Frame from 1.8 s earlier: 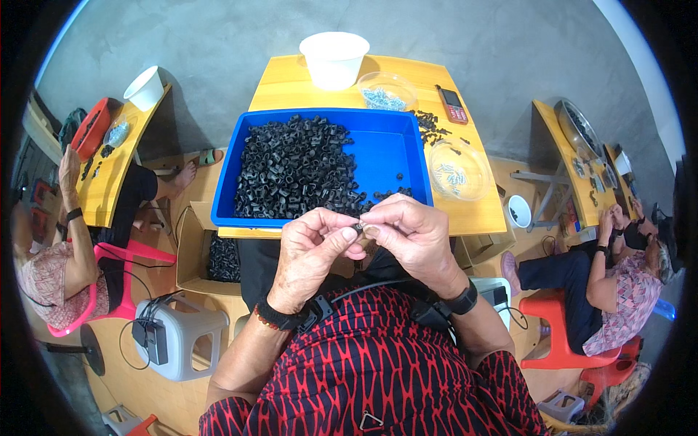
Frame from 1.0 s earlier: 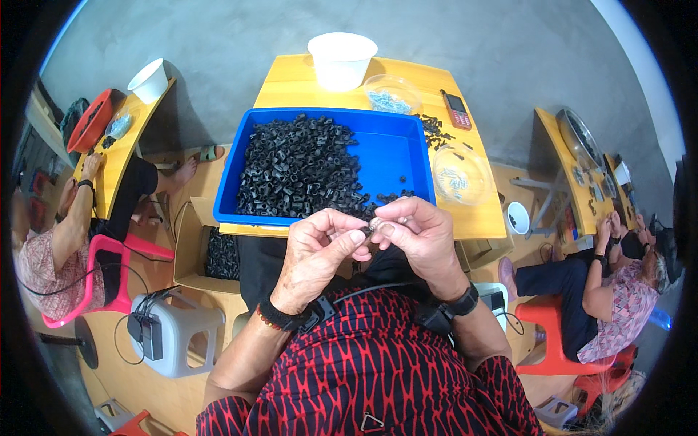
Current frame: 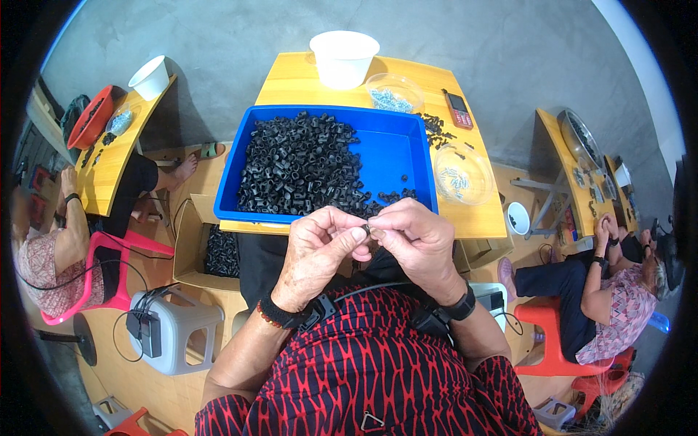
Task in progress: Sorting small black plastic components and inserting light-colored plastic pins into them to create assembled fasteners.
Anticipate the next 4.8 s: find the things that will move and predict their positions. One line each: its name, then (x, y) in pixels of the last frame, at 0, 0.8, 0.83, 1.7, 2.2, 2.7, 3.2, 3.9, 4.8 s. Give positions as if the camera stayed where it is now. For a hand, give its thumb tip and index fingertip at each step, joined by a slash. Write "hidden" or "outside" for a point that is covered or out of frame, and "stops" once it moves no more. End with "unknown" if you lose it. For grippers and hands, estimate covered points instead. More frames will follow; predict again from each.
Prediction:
black plastic clip: (365, 229) (335, 212) (335, 210) (352, 225) (353, 219) (354, 221) stops
small black plastic cap: (405, 178) (405, 178) (405, 178) (367, 209) (358, 213) (357, 218) (359, 226) (360, 222) hidden
left hand: (361, 232)/(362, 226) (330, 212)/(330, 206) (331, 211)/(331, 206) (346, 227)/(349, 218) (348, 223)/(352, 217) (350, 225)/(350, 219) (353, 232)/(353, 225) (351, 225)/(352, 224) (355, 228)/(356, 230)
right hand: (378, 231)/(377, 223) (420, 170)/(415, 159) (417, 172)/(413, 163) (374, 211)/(368, 201) (365, 220)/(363, 210) (364, 226)/(362, 215) (368, 231)/(365, 221) (366, 233)/(361, 210) (355, 242)/(356, 214)

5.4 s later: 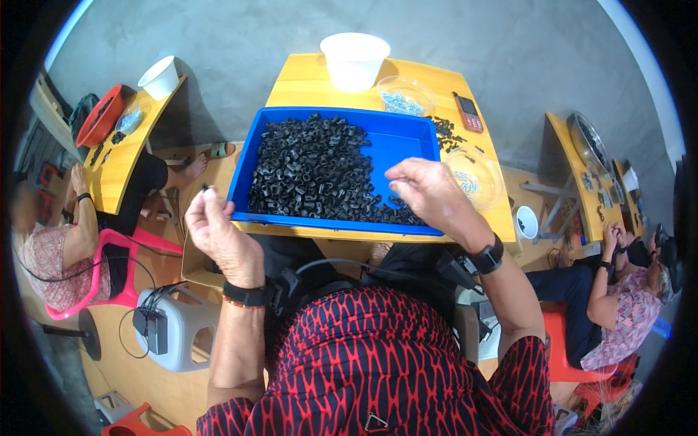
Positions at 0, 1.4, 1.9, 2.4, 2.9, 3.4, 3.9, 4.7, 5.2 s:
black plastic clip: hidden (357, 225) (341, 215) (344, 215) (344, 214) (347, 219) (356, 223) (363, 227) (364, 228)
small silvery pin: hidden hidden hidden hidden (460, 175) (440, 184) (398, 203) (371, 225) (368, 229)
left hand: (207, 191)/(207, 190) (362, 238)/(361, 217) (339, 220)/(334, 211) (338, 215)/(341, 209) (340, 213)/(342, 209) (344, 217)/(348, 211) (352, 224)/(355, 215) (357, 232)/(358, 224) (361, 233)/(361, 226)
right hand: (397, 182)/(393, 171) (365, 225)/(359, 223) (455, 177)/(453, 170) (458, 183)/(452, 178) (469, 177)/(468, 173) (443, 193)/(443, 179) (408, 208)/(407, 199) (380, 230)/(373, 216) (379, 232)/(370, 213)

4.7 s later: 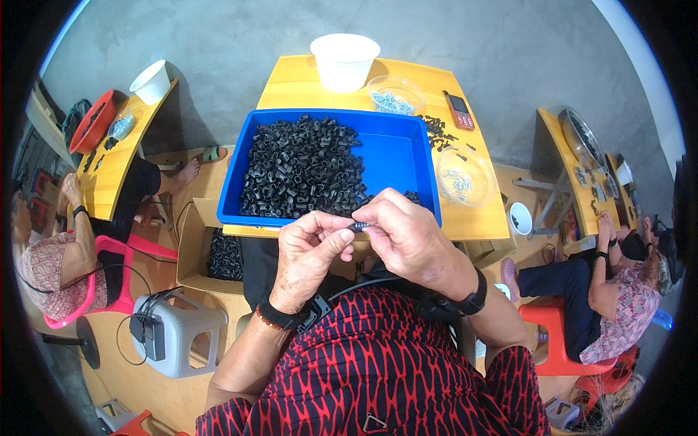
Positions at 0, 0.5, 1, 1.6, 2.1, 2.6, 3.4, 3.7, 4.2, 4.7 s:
black plastic clip: (354, 228) (356, 229) (317, 206) (316, 205) (329, 210) (329, 210) (336, 213) stops
left hand: (349, 233)/(349, 225) (353, 234)/(353, 227) (313, 210)/(313, 203) (312, 209)/(312, 203) (325, 213)/(329, 205) (328, 213)/(331, 204) (335, 220)/(335, 209) (337, 221)/(338, 212) stops
right hand: (371, 230)/(364, 217) (371, 233)/(361, 213) (412, 172)/(407, 161) (379, 194)/(373, 191) (351, 217)/(352, 212) (348, 213)/(342, 202) (346, 214)/(337, 202) (352, 210)/(344, 200) (351, 215)/(345, 206) (350, 223)/(341, 211)

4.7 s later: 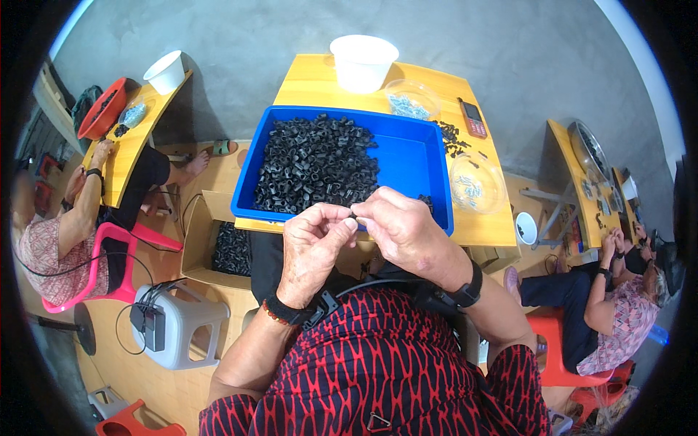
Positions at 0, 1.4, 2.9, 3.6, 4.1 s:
black plastic clip: (353, 216) (326, 204) hidden hidden hidden
left hand: (353, 222)/(353, 216) (320, 208)/(323, 210) (354, 222)/(360, 214) (356, 228)/(357, 220) (354, 225)/(354, 218)
right hand: (366, 223)/(358, 211) (361, 223)/(365, 195) (373, 218)/(369, 206) (474, 169)/(472, 163) (461, 186)/(462, 184)

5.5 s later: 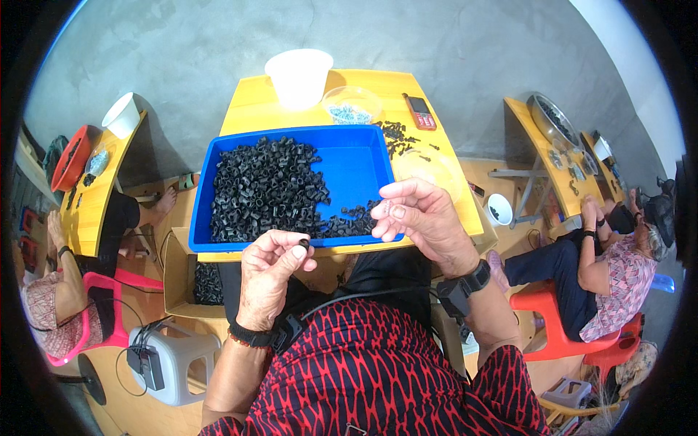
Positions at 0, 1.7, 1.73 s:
small silvery pin: (389, 210) (336, 256) (336, 257)
right hand: (395, 209)/(385, 192) (346, 259)/(340, 251) (346, 259)/(339, 251)

